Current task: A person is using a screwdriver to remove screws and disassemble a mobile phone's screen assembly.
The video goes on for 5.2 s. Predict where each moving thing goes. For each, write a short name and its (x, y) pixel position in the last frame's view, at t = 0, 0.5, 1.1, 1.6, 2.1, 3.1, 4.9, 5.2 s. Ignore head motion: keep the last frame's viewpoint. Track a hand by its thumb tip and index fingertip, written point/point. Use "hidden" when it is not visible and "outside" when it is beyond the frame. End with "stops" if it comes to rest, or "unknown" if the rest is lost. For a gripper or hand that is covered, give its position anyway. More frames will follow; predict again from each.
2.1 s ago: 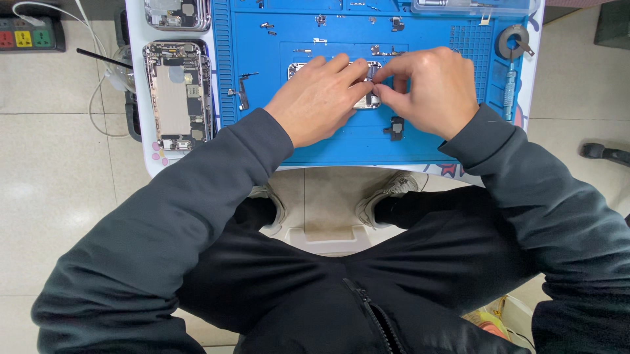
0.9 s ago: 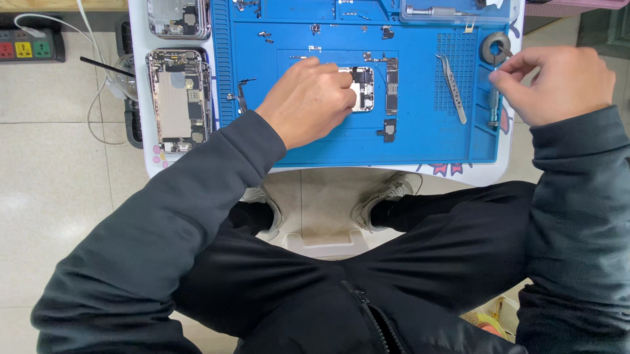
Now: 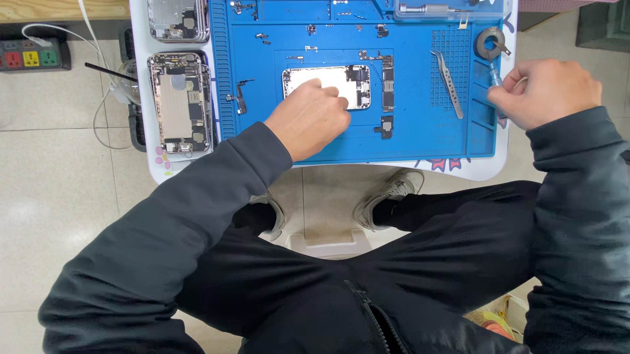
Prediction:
blue precision screwdriver: (497, 87) (481, 76) (456, 76) (543, 83) (503, 84) (454, 77) hidden hidden
left hand: (327, 114)/(319, 135) (332, 120)/(324, 134) (366, 106)/(360, 117) (381, 89)/(396, 100) (383, 93)/(397, 99) (344, 60)/(362, 65) outside outside
right hand: (497, 90)/(508, 97) (471, 79)/(484, 67) (429, 84)/(427, 84) (436, 96)/(436, 90) (423, 99)/(425, 93) (417, 81)/(414, 81) unknown

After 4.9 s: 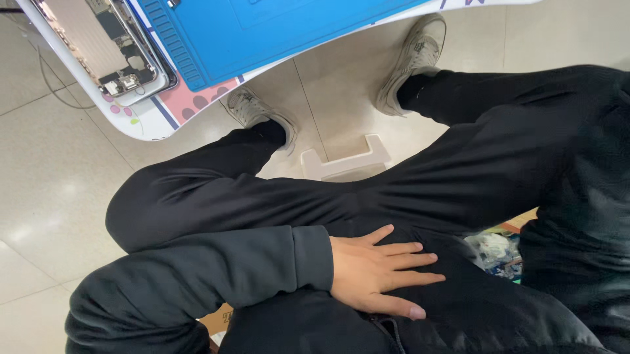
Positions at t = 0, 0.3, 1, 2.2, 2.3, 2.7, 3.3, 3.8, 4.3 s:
blue precision screwdriver: hidden hidden (449, 167) (408, 151) (407, 151) (402, 148) (393, 138) (387, 138) (387, 136)
left hand: (417, 316)/(444, 279) (418, 316)/(441, 288) (414, 312)/(432, 285) (410, 297)/(421, 278) (409, 296)/(420, 278) (405, 294)/(417, 277) (400, 292)/(411, 274) stops

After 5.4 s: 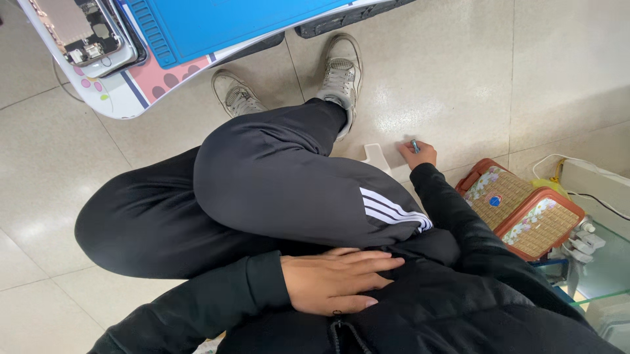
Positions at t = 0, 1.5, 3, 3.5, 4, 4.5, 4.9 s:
blue precision screwdriver: (414, 147) (400, 140) outside outside outside outside outside
left hand: (373, 304)/(393, 289) (372, 287)/(398, 274) outside outside outside outside outside
right hand: (399, 144)/(405, 149) (394, 140)/(399, 139) outside outside outside outside outside

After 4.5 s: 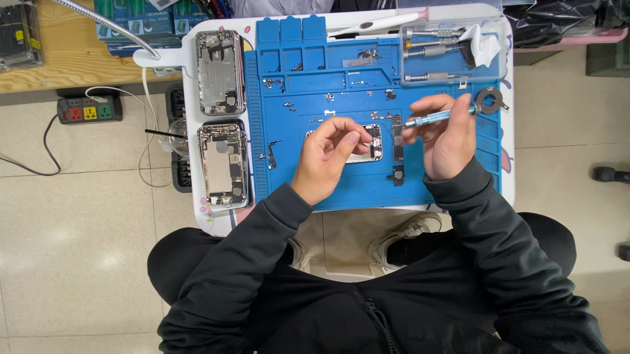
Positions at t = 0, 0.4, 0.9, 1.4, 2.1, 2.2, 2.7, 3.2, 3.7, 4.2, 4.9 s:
blue precision screwdriver: (433, 117) (428, 132) (422, 134) (423, 133) (424, 130) (424, 130) (433, 118) (424, 122) (407, 128) stops
left hand: (357, 135)/(363, 133) (363, 144)/(369, 142) (363, 143)/(368, 139) (364, 144)/(369, 138) (364, 142)/(371, 134) (363, 142)/(371, 135) (363, 147)/(363, 142) (380, 182)/(371, 150) (377, 177)/(373, 147) (375, 175)/(372, 148) (374, 172)/(374, 146)
right hand: (465, 103)/(414, 113) (398, 128)/(400, 131) (387, 133)/(390, 137) (388, 132)/(392, 135) (389, 127)/(392, 132) (388, 127)/(392, 131) (400, 112)/(402, 119) (393, 118)/(398, 125) (385, 127)/(388, 133) stops

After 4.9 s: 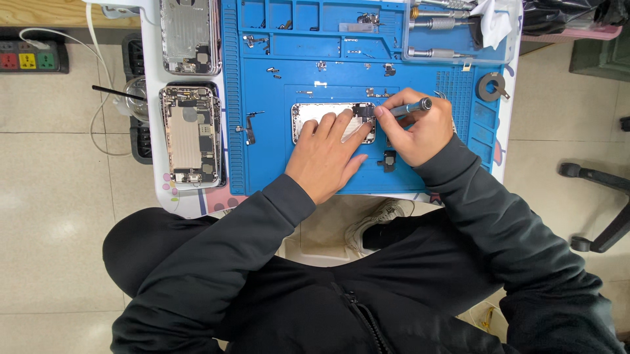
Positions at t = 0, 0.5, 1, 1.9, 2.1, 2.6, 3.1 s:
blue precision screwdriver: (404, 109) (401, 110) (398, 112) (390, 110) hidden hidden hidden
right hand: (379, 104)/(383, 112) (379, 106)/(382, 112) (376, 108)/(381, 114) (375, 104)/(377, 99) (382, 100)/(376, 99) (375, 100)/(371, 97) (379, 104)/(380, 97)

